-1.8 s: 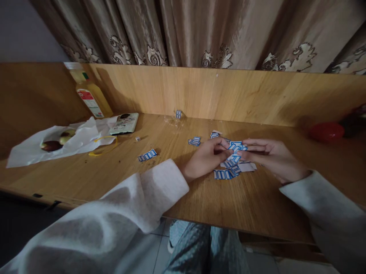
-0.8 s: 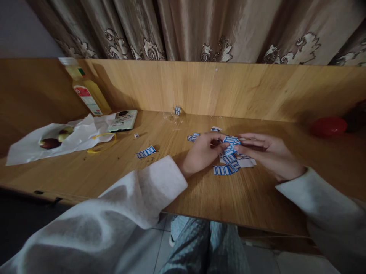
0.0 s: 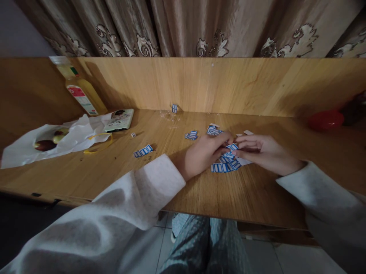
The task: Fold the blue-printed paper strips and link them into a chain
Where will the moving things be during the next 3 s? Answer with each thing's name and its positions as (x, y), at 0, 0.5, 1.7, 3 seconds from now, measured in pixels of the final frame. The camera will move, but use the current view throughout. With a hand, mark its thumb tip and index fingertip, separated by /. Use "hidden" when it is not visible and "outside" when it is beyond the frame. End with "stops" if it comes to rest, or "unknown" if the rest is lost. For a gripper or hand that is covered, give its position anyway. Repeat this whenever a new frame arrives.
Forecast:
bunch of blue-printed paper strips: (232, 148) (231, 152) (241, 143) (232, 142)
blue-printed paper strip: (220, 167) (220, 167) (224, 171) (229, 167)
left hand: (229, 150)/(235, 147) (228, 154)/(232, 154) (224, 180)/(225, 170) (230, 146)/(238, 130)
right hand: (233, 155)/(229, 146) (233, 155)/(231, 150) (242, 150)/(242, 144) (234, 152)/(231, 144)

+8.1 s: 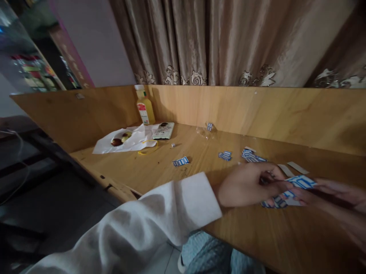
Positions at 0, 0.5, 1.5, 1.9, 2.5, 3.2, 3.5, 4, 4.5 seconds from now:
bunch of blue-printed paper strips: (301, 182) (312, 179) (290, 184) (279, 185) (281, 191) (279, 188) (278, 187) (287, 182) (283, 184)
blue-printed paper strip: (225, 155) (225, 155) (225, 155) (225, 155) (225, 155) (226, 154) (233, 153) hidden hidden
left hand: (302, 193)/(293, 189) (271, 200)/(265, 192) (304, 198)/(287, 188) (270, 184)/(273, 187) (272, 194)/(277, 196) (222, 153)/(224, 152) (231, 151)/(231, 150) (287, 184)/(278, 180) (276, 187)/(272, 178)
right hand: (297, 195)/(295, 185) (309, 190)/(308, 183) (288, 197)/(281, 187) (287, 195)/(279, 184) (283, 194)/(273, 192) (288, 192)/(280, 190) (287, 193)/(280, 190) (292, 186)/(287, 181) (290, 191)/(283, 184)

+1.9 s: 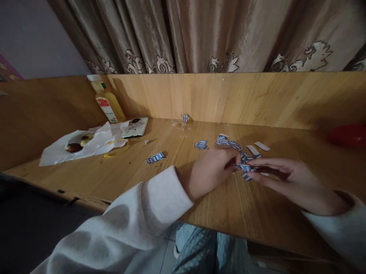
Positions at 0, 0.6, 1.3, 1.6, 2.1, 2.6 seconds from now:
left hand: (237, 168)/(239, 170) (240, 176)/(243, 177) (197, 145)/(199, 144) (204, 142)/(204, 141) (249, 165)/(243, 163) (242, 169)/(239, 162)
right hand: (250, 175)/(245, 166) (248, 175)/(241, 174) (252, 171)/(248, 170) (252, 172)/(247, 171) (254, 166)/(251, 162) (252, 171)/(248, 165)

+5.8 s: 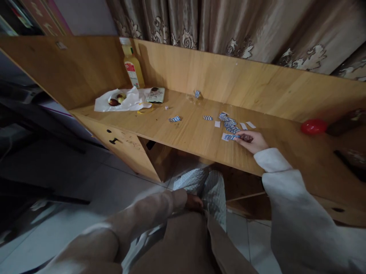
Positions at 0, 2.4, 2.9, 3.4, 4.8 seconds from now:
bunch of blue-printed paper strips: (230, 137) (230, 141) (230, 141) (228, 142) (237, 133)
left hand: (207, 208)/(205, 209) (166, 192)/(164, 188) unknown

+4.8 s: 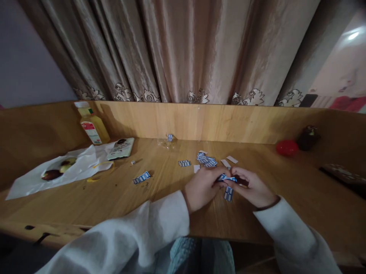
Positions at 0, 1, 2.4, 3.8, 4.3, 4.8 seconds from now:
left hand: (226, 185)/(232, 182) (216, 180)/(222, 178) (219, 182)/(225, 178) (217, 176)/(222, 176) (220, 182)/(226, 181) (217, 181)/(221, 181)
right hand: (224, 182)/(227, 183) (223, 182)/(220, 180) (225, 181)/(224, 184) (235, 172)/(233, 168) (224, 178)/(223, 178) (222, 184)/(220, 182)

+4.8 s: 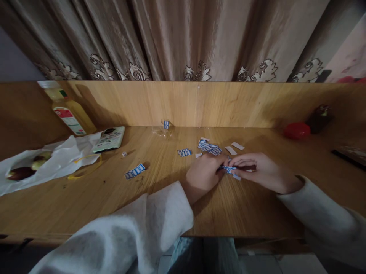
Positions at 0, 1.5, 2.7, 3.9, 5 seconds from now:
bunch of blue-printed paper strips: (229, 169) (232, 174) (235, 174) (237, 178) (213, 144)
left hand: (222, 170)/(227, 169) (224, 173)/(228, 174) (230, 175)/(232, 172) (227, 176)/(240, 177) (210, 150)/(214, 145)
right hand: (229, 173)/(226, 171) (248, 170)/(251, 160) (235, 181)/(234, 172) (245, 170)/(241, 169) (218, 148)/(212, 143)

